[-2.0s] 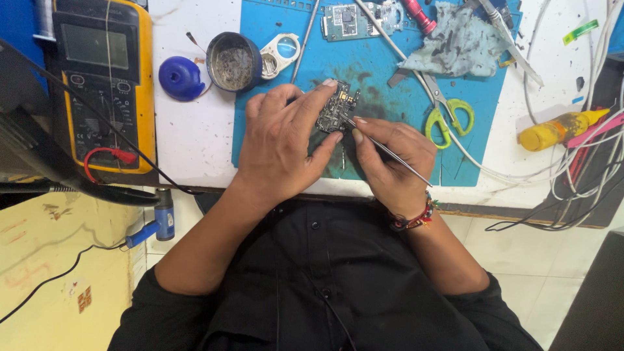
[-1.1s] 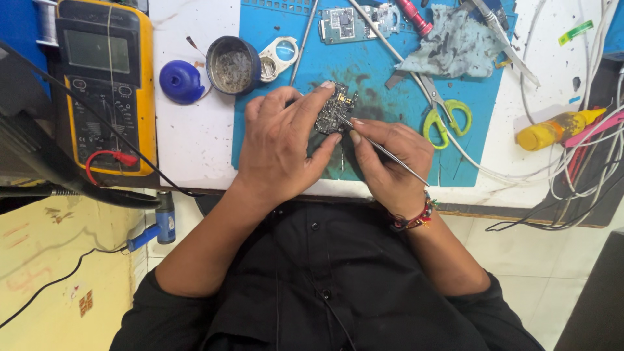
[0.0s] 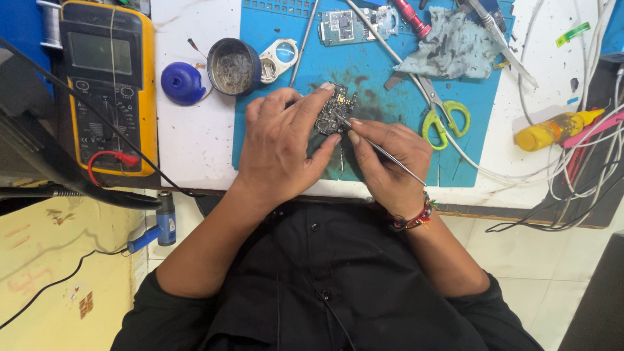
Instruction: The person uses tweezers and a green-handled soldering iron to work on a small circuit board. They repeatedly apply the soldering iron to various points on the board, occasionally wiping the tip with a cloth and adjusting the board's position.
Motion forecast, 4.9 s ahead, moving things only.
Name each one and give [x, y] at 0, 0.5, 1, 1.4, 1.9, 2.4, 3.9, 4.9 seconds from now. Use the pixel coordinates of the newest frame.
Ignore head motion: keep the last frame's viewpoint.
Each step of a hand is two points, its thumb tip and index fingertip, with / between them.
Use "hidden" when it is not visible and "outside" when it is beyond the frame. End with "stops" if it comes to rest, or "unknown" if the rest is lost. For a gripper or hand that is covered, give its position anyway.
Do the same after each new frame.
metal tweezers: [385, 153] [385, 153] [384, 152] [386, 152] [387, 152] [389, 150] [451, 87] [418, 80]
right hand: [354, 137]/[354, 124] [353, 137]/[353, 124] [354, 136]/[355, 124] [355, 136]/[356, 124] [359, 135]/[358, 123] [359, 135]/[359, 124] [417, 149]/[476, 106] [569, 202]/[611, 172]

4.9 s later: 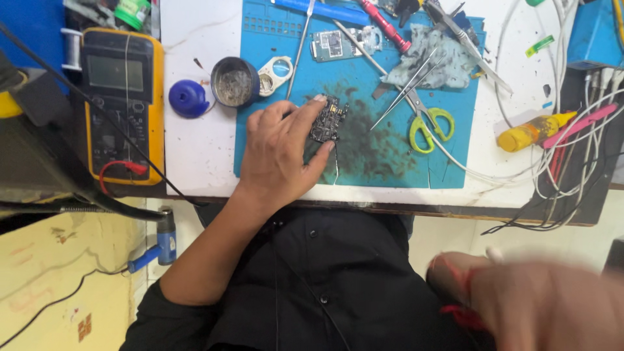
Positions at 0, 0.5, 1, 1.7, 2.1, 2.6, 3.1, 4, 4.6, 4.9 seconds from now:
green-handled soldering iron: hidden hidden [610, 171] [388, 163] [385, 163] stops

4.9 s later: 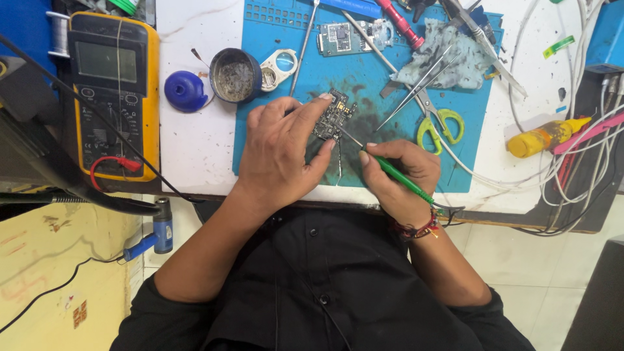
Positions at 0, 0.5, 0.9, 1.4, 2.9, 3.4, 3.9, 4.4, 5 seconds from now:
green-handled soldering iron: [386, 167] [386, 165] [387, 166] [386, 167] [387, 169] [387, 168] [387, 166] [402, 164] [406, 161]
left hand: [330, 145]/[327, 97] [330, 145]/[327, 97] [330, 145]/[327, 96] [330, 145]/[327, 97] [331, 145]/[328, 97] [331, 146]/[327, 98] [331, 145]/[328, 97] [334, 148]/[327, 97] [315, 139]/[329, 102]
right hand: [366, 154]/[371, 148] [366, 154]/[372, 148] [367, 154]/[373, 148] [367, 155]/[373, 148] [367, 154]/[372, 149] [367, 155]/[373, 149] [367, 155]/[372, 148] [380, 149]/[386, 141] [388, 146]/[399, 139]

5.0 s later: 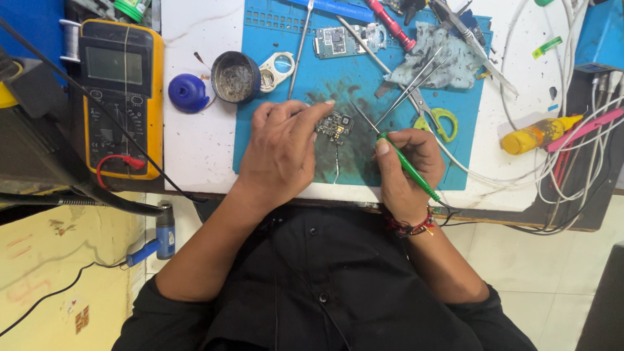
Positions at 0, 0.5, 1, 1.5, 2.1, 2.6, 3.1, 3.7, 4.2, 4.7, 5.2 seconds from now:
green-handled soldering iron: [401, 158] [384, 168] stops
left hand: [313, 138]/[326, 102] [333, 151]/[319, 97] stops
right hand: [383, 144]/[394, 137] [364, 155]/[372, 151] stops

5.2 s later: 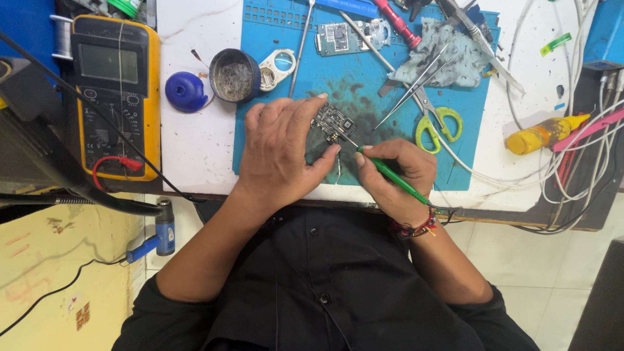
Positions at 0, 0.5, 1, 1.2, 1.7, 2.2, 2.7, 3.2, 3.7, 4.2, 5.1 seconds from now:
green-handled soldering iron: [383, 169] [383, 169] [383, 168] [384, 167] [399, 162] [404, 158] [406, 158] [399, 162] [386, 168] stops
left hand: [333, 150]/[322, 96] [333, 150]/[322, 96] [333, 150]/[322, 96] [333, 150]/[322, 96] [323, 148]/[324, 97] [337, 144]/[321, 106] [334, 150]/[328, 110] [333, 143]/[319, 88] [332, 140]/[314, 88] stops
right hand: [362, 156]/[370, 152] [362, 156]/[369, 152] [362, 155]/[369, 150] [362, 154]/[369, 150] [381, 150]/[389, 143] [390, 147]/[398, 140] [390, 147]/[398, 140] [382, 150]/[389, 144] [368, 154]/[374, 151] stops

